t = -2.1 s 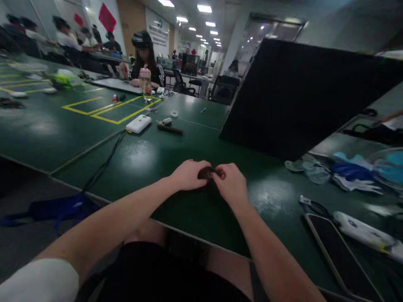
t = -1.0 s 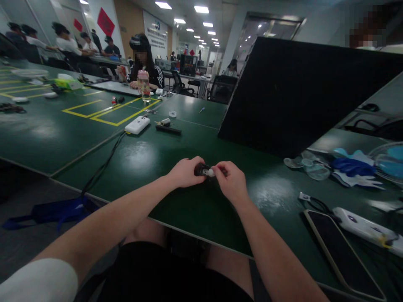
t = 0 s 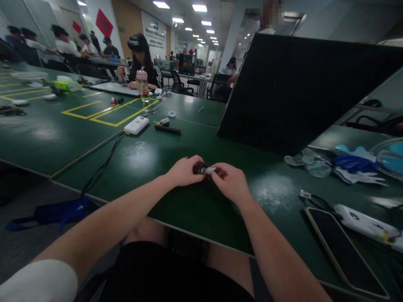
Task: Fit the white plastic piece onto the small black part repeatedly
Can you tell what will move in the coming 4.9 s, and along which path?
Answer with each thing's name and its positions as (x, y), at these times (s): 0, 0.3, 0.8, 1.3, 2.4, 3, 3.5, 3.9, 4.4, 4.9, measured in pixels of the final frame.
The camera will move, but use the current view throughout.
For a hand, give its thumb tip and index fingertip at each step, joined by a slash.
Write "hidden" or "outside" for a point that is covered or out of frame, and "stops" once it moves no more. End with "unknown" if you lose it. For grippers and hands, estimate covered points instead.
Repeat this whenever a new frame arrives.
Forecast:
small black plastic housing: (201, 169) (201, 169) (200, 170) (169, 155) (145, 137) (193, 153) (210, 160) (194, 147) (199, 158) (201, 162)
white pointed plastic piece: (210, 170) (212, 172) (209, 173) (179, 157) (148, 153) hidden hidden hidden hidden hidden
small round white gear: (203, 170) (204, 170) (203, 171) (171, 156) (144, 158) hidden hidden hidden hidden hidden
left hand: (203, 176)/(203, 165) (203, 176)/(204, 165) (204, 176)/(205, 165) (171, 162)/(173, 149) (147, 135)/(142, 131) (199, 154)/(193, 147) (207, 149)/(203, 151) (198, 151)/(193, 142) (202, 161)/(199, 152) (201, 167)/(200, 154)
right hand: (213, 172)/(212, 169) (212, 171)/(213, 172) (208, 168)/(215, 177) (224, 161)/(223, 177) (216, 166)/(218, 179) (207, 175)/(215, 166) (209, 178)/(212, 170) (208, 178)/(216, 178) (212, 179)/(214, 173) (218, 177)/(222, 177)

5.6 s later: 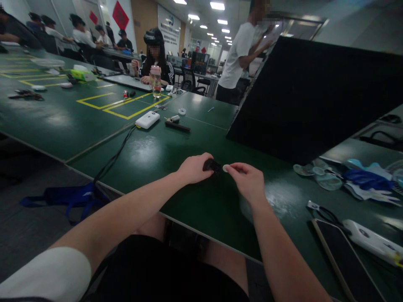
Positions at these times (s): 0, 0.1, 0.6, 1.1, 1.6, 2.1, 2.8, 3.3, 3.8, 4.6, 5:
white pointed plastic piece: hidden hidden (229, 176) (237, 178) (235, 173) (230, 170) (222, 171) (220, 174) (223, 173) stops
small round white gear: (225, 169) (219, 172) (216, 171) stops
left hand: (213, 172)/(214, 161) (216, 177)/(217, 165) (217, 180)/(219, 168) (214, 173)/(212, 162) (215, 176)/(214, 164) (216, 177)/(215, 164) (217, 176)/(214, 165) (216, 178)/(214, 167) (216, 178)/(214, 166) stops
right hand: (226, 167)/(228, 168) (221, 170)/(220, 170) (220, 172)/(222, 170) (233, 164)/(231, 167) (237, 161)/(234, 161) (231, 162)/(231, 162) (225, 168)/(223, 169) (223, 168)/(225, 175) (257, 161)/(238, 172) (287, 167)/(265, 180) (290, 167)/(266, 179)

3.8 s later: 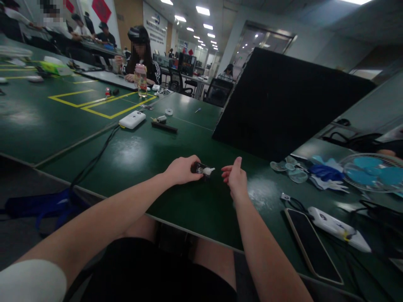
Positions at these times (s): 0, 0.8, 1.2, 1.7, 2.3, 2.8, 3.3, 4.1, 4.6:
small black plastic housing: (199, 169) (198, 169) (198, 167) (199, 167) (198, 168) (198, 167) (146, 147) (146, 136) (202, 160)
white pointed plastic piece: (208, 171) (208, 171) (207, 169) (207, 169) (207, 169) (207, 169) (152, 149) (148, 147) hidden
small round white gear: (201, 170) (200, 170) (199, 169) (199, 168) (199, 169) (199, 169) (175, 164) (140, 158) hidden
left hand: (202, 175)/(199, 165) (202, 175)/(199, 164) (201, 173)/(198, 163) (202, 173)/(198, 163) (202, 174)/(198, 164) (200, 173)/(197, 163) (147, 153)/(150, 142) (147, 134)/(141, 130) (206, 164)/(201, 156)
right hand: (238, 158)/(222, 170) (263, 163)/(245, 175) (265, 163)/(246, 175) (252, 157)/(240, 175) (247, 156)/(232, 174) (251, 157)/(235, 171) (248, 156)/(232, 169) stops

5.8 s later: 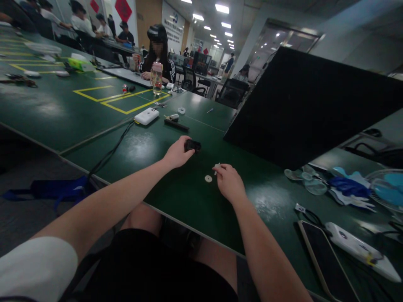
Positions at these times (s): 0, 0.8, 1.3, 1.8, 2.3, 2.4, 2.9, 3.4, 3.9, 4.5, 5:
small black plastic housing: (193, 146) (196, 158) (197, 158) (200, 162) (202, 170) (202, 169) (206, 170) (204, 170) (202, 169) (201, 167) (195, 163)
white pointed plastic piece: (217, 169) (223, 172) (224, 173) hidden hidden hidden (223, 174) (214, 174) (213, 173) (211, 171) (205, 167)
small round white gear: (208, 179) (208, 179) (208, 179) (215, 174) (207, 171) (206, 171) (205, 171) (206, 173) (204, 171) (203, 169) (198, 165)
left hand: (193, 150)/(190, 139) (194, 163)/(197, 151) (195, 163)/(197, 152) (199, 168)/(201, 156) (204, 176)/(208, 165) (204, 177)/(208, 165) (207, 177)/(206, 164) (207, 179)/(208, 167) (206, 177)/(205, 165) (205, 175)/(205, 165) (198, 170)/(199, 159)
right hand: (217, 174)/(212, 168) (224, 174)/(222, 169) (221, 174)/(219, 169) (215, 173)/(214, 175) (210, 170)/(206, 166) (210, 170)/(208, 165) (230, 160)/(221, 169) (215, 166)/(211, 169) (217, 173)/(216, 169) (229, 163)/(226, 178) (232, 163)/(230, 178)

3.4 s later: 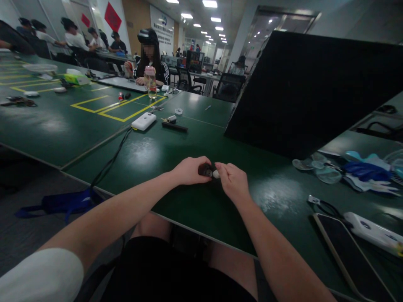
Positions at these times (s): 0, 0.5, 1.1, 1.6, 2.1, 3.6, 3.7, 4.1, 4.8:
small black plastic housing: (206, 170) (205, 169) (203, 168) (196, 164) (152, 148) (221, 154) (221, 151) (194, 147) (206, 162)
white pointed plastic piece: (217, 174) (215, 173) (214, 171) (207, 167) (159, 151) hidden hidden hidden (227, 177)
small round white gear: (209, 173) (207, 171) (206, 170) (199, 166) hidden hidden hidden (213, 178) (217, 178)
left hand: (210, 179)/(210, 167) (209, 177)/(207, 165) (208, 176)/(207, 165) (200, 171)/(200, 160) (151, 154)/(159, 143) (224, 150)/(218, 147) (223, 148)/(217, 147) (199, 148)/(194, 139) (204, 166)/(209, 155)
right hand: (217, 165)/(213, 169) (220, 173)/(219, 168) (232, 161)/(230, 177) (235, 160)/(235, 177) (231, 163)/(232, 176) (219, 180)/(222, 164) (219, 180)/(221, 164) (221, 176)/(220, 175) (216, 176)/(218, 175)

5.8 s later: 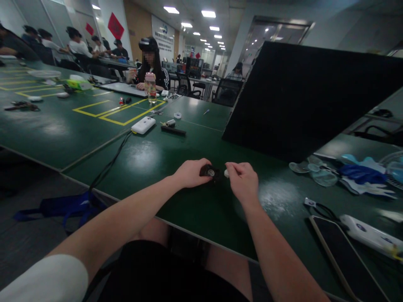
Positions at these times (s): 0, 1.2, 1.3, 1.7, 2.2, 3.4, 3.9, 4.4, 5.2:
white pointed plastic piece: (227, 174) (220, 176) (220, 176) (217, 173) (218, 172) stops
right hand: (228, 164)/(224, 166) (242, 159)/(233, 175) (245, 158)/(235, 174) (238, 160)/(234, 176) (231, 165)/(232, 178) stops

